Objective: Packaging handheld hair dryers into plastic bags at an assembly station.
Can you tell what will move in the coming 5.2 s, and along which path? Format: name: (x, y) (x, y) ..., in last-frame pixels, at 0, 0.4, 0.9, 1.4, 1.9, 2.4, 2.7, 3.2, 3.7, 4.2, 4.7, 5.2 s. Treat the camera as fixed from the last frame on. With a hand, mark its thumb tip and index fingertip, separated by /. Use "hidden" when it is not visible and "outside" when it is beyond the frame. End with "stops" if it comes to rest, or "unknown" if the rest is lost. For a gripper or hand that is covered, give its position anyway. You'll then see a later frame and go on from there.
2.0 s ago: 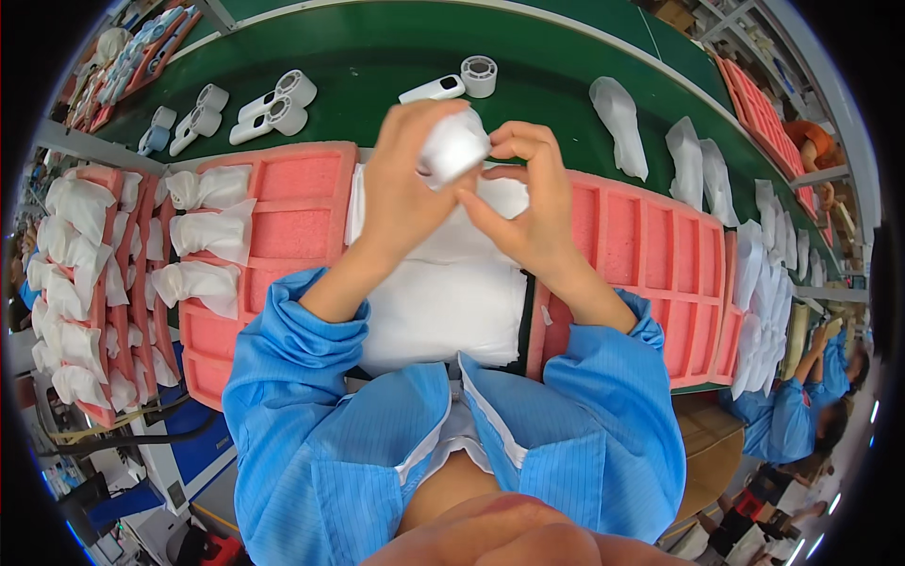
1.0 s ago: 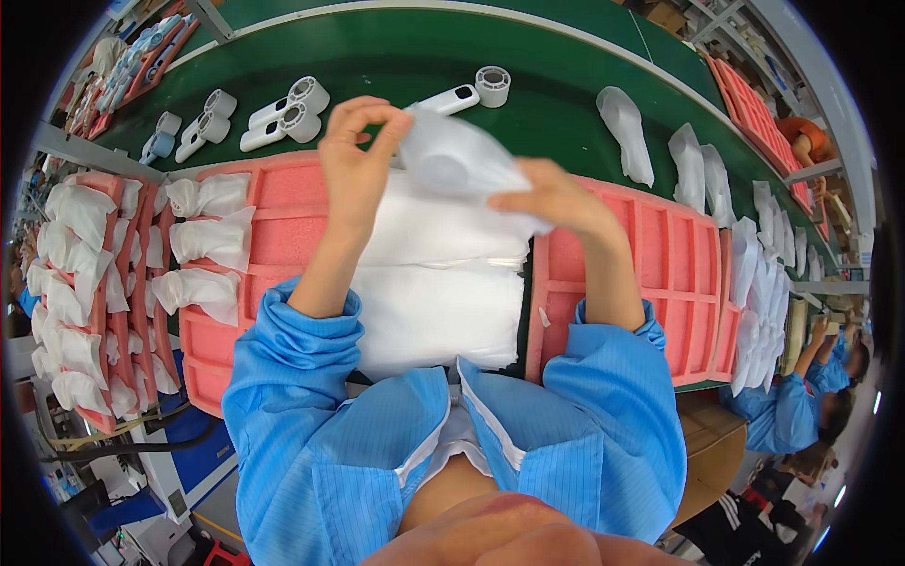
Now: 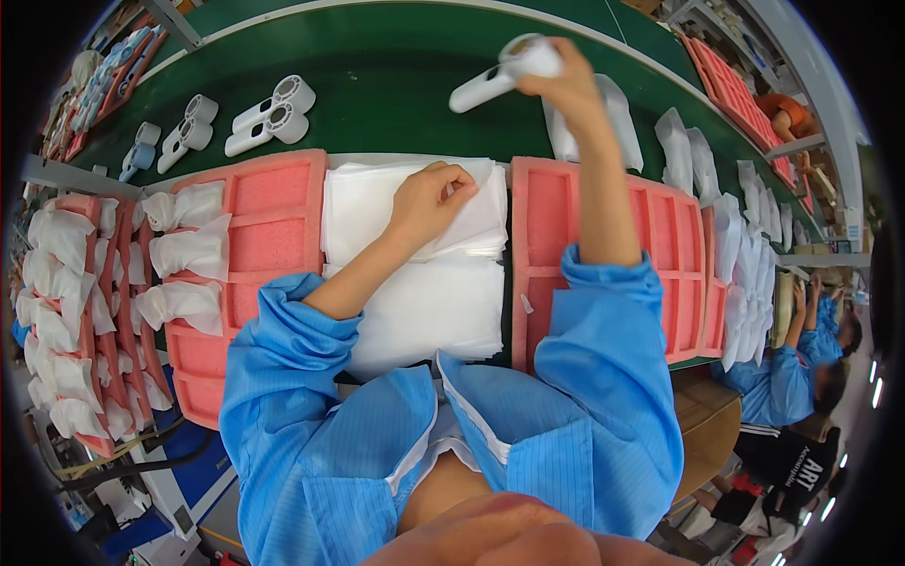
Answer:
white handheld hair dryer: (509, 75) (549, 138) (492, 132) (433, 145) (468, 138) (435, 149) (440, 134) (426, 158) (619, 112) stops
white handheld hair dryer: (270, 130) (270, 130) (270, 130) (270, 130) (270, 130) (270, 130) (270, 130) (270, 130) (270, 130) (360, 103) (492, 147) (424, 143)
translucent white plastic bag: (460, 205) (448, 203) (420, 143) (352, 127) (461, 134) (442, 144) (438, 130) (426, 154) (618, 110) stops
translucent white plastic bag: hidden hidden hidden hidden hidden hidden hidden hidden (410, 207) (436, 210) (445, 182) (414, 121)
left hand: (470, 192)/(464, 190) (458, 170)/(458, 171) (402, 124)/(408, 124) (420, 143)/(420, 139) (469, 200)/(481, 167) (443, 195)/(428, 123) (436, 158)/(407, 124) (382, 119)/(365, 113) (489, 212)/(479, 199) (479, 198)/(473, 194) (437, 149)/(438, 155) (440, 165)/(440, 161)
right hand: (519, 83)/(531, 48) (567, 155)/(574, 101) (514, 161)/(523, 107) (461, 180)/(465, 117) (462, 170)/(481, 104) (443, 200)/(446, 145) (466, 169)/(478, 139) (463, 186)/(468, 169) (480, 107)/(491, 74) (394, 124)/(406, 76) (540, 178)/(538, 124) (453, 185)/(456, 95)

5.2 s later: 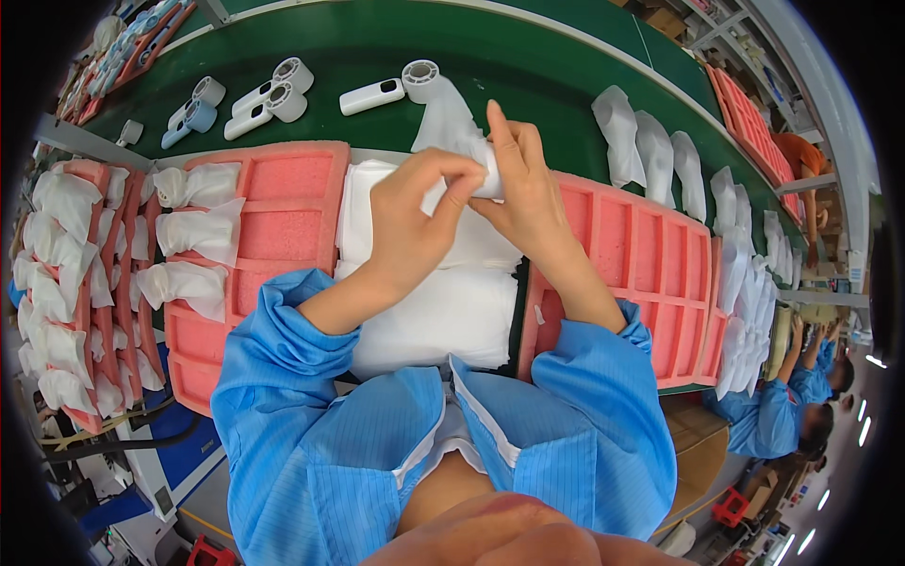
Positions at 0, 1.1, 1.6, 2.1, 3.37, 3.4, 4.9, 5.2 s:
white handheld hair dryer: (470, 156) (485, 147) (492, 123) (456, 174) (647, 143) stops
white handheld hair dryer: (396, 88) (396, 88) (396, 88) (396, 88) (578, 166) (572, 167) (511, 159) (454, 156)
translucent white plastic bag: (447, 127) (462, 140) (493, 119) (445, 167) (646, 140) stops
translucent white plastic bag: hidden hidden hidden hidden (470, 207) (469, 206) (489, 147) (447, 145)
left hand: (470, 175)/(471, 171) (464, 180)/(470, 126) (457, 166)/(431, 121) (399, 117)/(390, 112) (479, 188)/(473, 188) (479, 186)/(473, 187) (491, 218)/(508, 183) (468, 196)/(475, 142)
right hand: (476, 195)/(491, 106) (461, 210)/(484, 133) (487, 178)/(508, 149) (471, 195)/(480, 174) (581, 180)/(592, 133) (576, 183)/(586, 135) (479, 187)/(514, 121) (465, 202)/(498, 132)

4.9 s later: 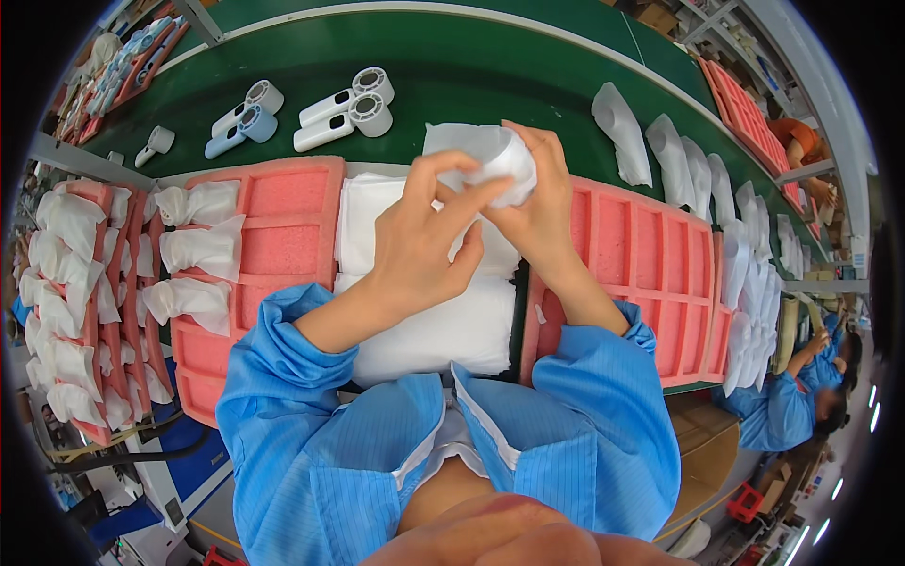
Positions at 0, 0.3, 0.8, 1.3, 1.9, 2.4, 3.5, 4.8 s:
white handheld hair dryer: (498, 167) (438, 170) (449, 165) (448, 181) (650, 163) stops
white handheld hair dryer: (348, 122) (348, 122) (348, 122) (348, 122) (348, 122) (482, 112) (461, 182) (456, 160)
translucent white plastic bag: (478, 156) (434, 158) (449, 158) (450, 181) (650, 161) stops
translucent white plastic bag: hidden hidden hidden hidden (421, 219) (466, 228) (442, 150) (453, 154)
left hand: (484, 227)/(498, 191) (460, 206)/(463, 152) (457, 183)/(434, 149) (404, 140)/(391, 134) (499, 228)/(491, 219) (492, 215)/(484, 214) (442, 174)/(441, 170) (453, 189)/(436, 167)
right hand: (472, 195)/(503, 128) (457, 212)/(486, 140) (469, 199)/(487, 169) (483, 205)/(481, 179) (441, 133)/(450, 92) (505, 119)/(522, 76) (473, 210)/(465, 137) (476, 200)/(494, 166)

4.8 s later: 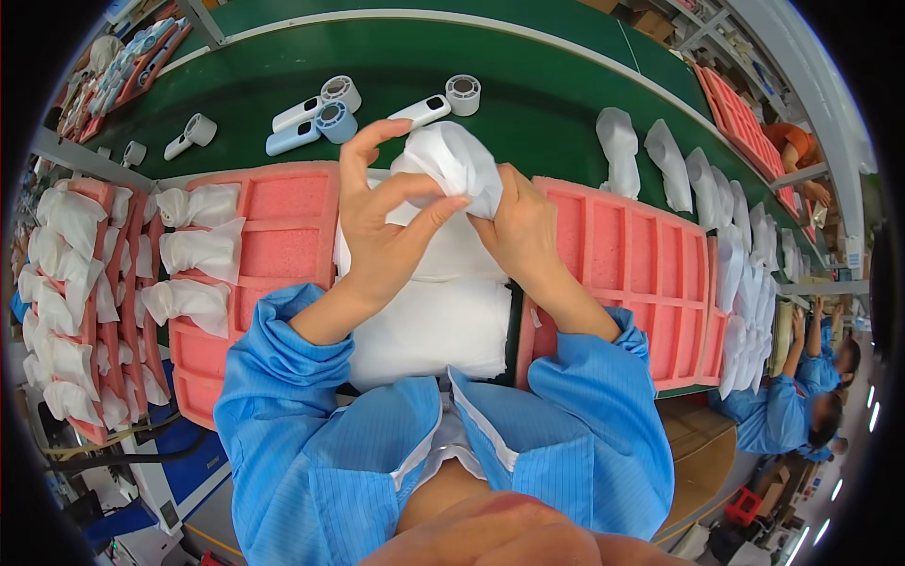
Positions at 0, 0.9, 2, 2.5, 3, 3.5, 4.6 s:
white handheld hair dryer: (457, 166) (576, 118) (659, 172) stops
white handheld hair dryer: (443, 103) (443, 103) (561, 171) (454, 188) (496, 174) (477, 163) (455, 199)
translucent white plastic bag: (452, 160) (575, 113) (657, 169) stops
translucent white plastic bag: hidden (459, 235) (460, 219) (425, 147) (484, 170) (487, 154) (460, 201)
left hand: (452, 194)/(436, 172) (479, 200)/(469, 192) (471, 192)/(468, 196) (433, 169)/(440, 167) (485, 223)/(491, 177) (463, 205)/(441, 141) (416, 154)/(409, 150)
right hand: (473, 206)/(491, 172) (571, 156)/(580, 148) (584, 176)/(606, 131) (467, 210)/(466, 147) (472, 201)/(501, 140) (471, 214)/(479, 171) (491, 215)/(490, 189)

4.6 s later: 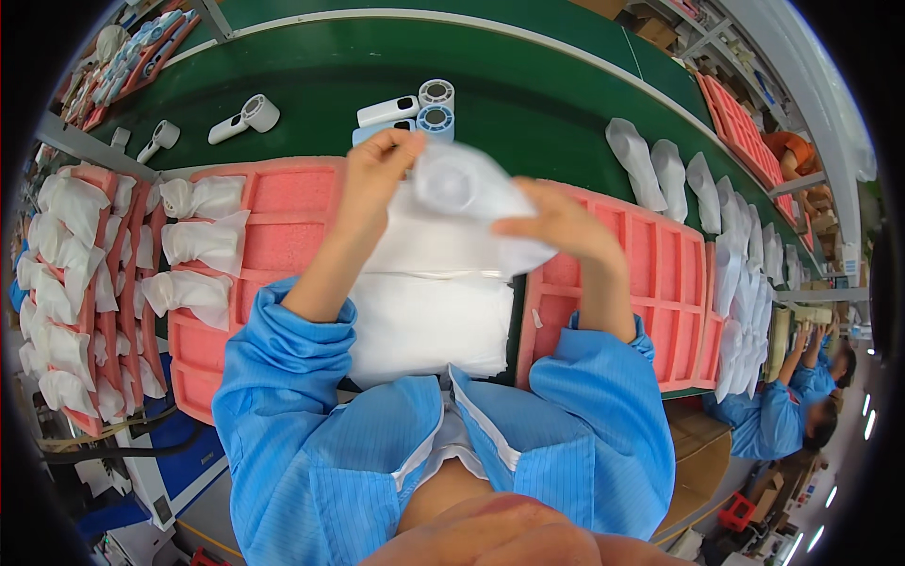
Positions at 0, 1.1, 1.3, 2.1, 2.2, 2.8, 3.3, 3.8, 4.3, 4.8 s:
white handheld hair dryer: (470, 195) (630, 150) stops
white handheld hair dryer: (413, 105) (481, 93) (574, 126) (516, 164) (514, 166) (490, 170) (502, 166) (491, 153) (478, 182) (602, 134)
translucent white plastic bag: (472, 198) (630, 149) stops
translucent white plastic bag: hidden (474, 227) (468, 225) (459, 147) (451, 145) (465, 129) (489, 151) (499, 146) (477, 173) (601, 130)
left hand: (428, 150)/(421, 147) (488, 218)/(482, 215) (477, 210)/(472, 209) (425, 143)/(432, 145) (430, 145)/(432, 145) (469, 190)/(468, 177) (484, 232)/(508, 190) (461, 187)/(439, 129) (426, 147)/(412, 141) (503, 238)/(494, 225)
right hand: (499, 215)/(499, 189) (489, 112)/(505, 76) (596, 159)/(604, 108) (521, 207)/(527, 156) (522, 208)/(530, 158) (481, 202)/(501, 132) (478, 203)/(512, 137) (475, 219)/(485, 170) (487, 224)/(492, 202) (592, 158)/(611, 138)

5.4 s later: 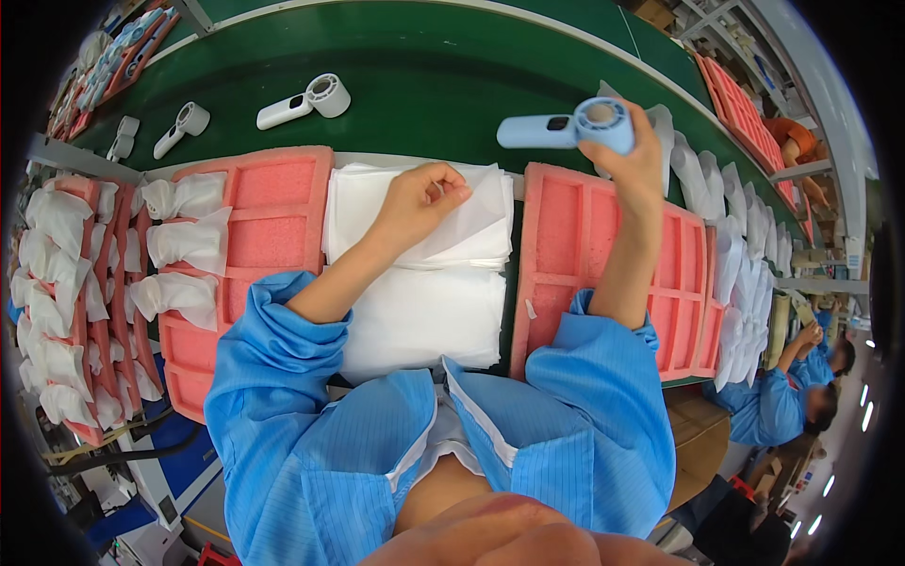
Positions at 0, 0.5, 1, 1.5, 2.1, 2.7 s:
light blue handheld hair dryer: (574, 129) (528, 157) (490, 171) (462, 164) (488, 148) (469, 143)
translucent white plastic bag: (467, 212) (445, 189) (438, 169) (396, 117) (462, 140) (479, 128)
left hand: (466, 192)/(460, 192) (452, 163)/(446, 167) (434, 150)/(433, 153) (410, 133)/(400, 128) (478, 226)/(497, 192) (441, 181)/(415, 122)
right hand: (574, 147)/(595, 105) (545, 180)/(566, 121) (507, 193)/(518, 134) (474, 198)/(503, 137) (466, 176)/(505, 107) (459, 203)/(470, 154)

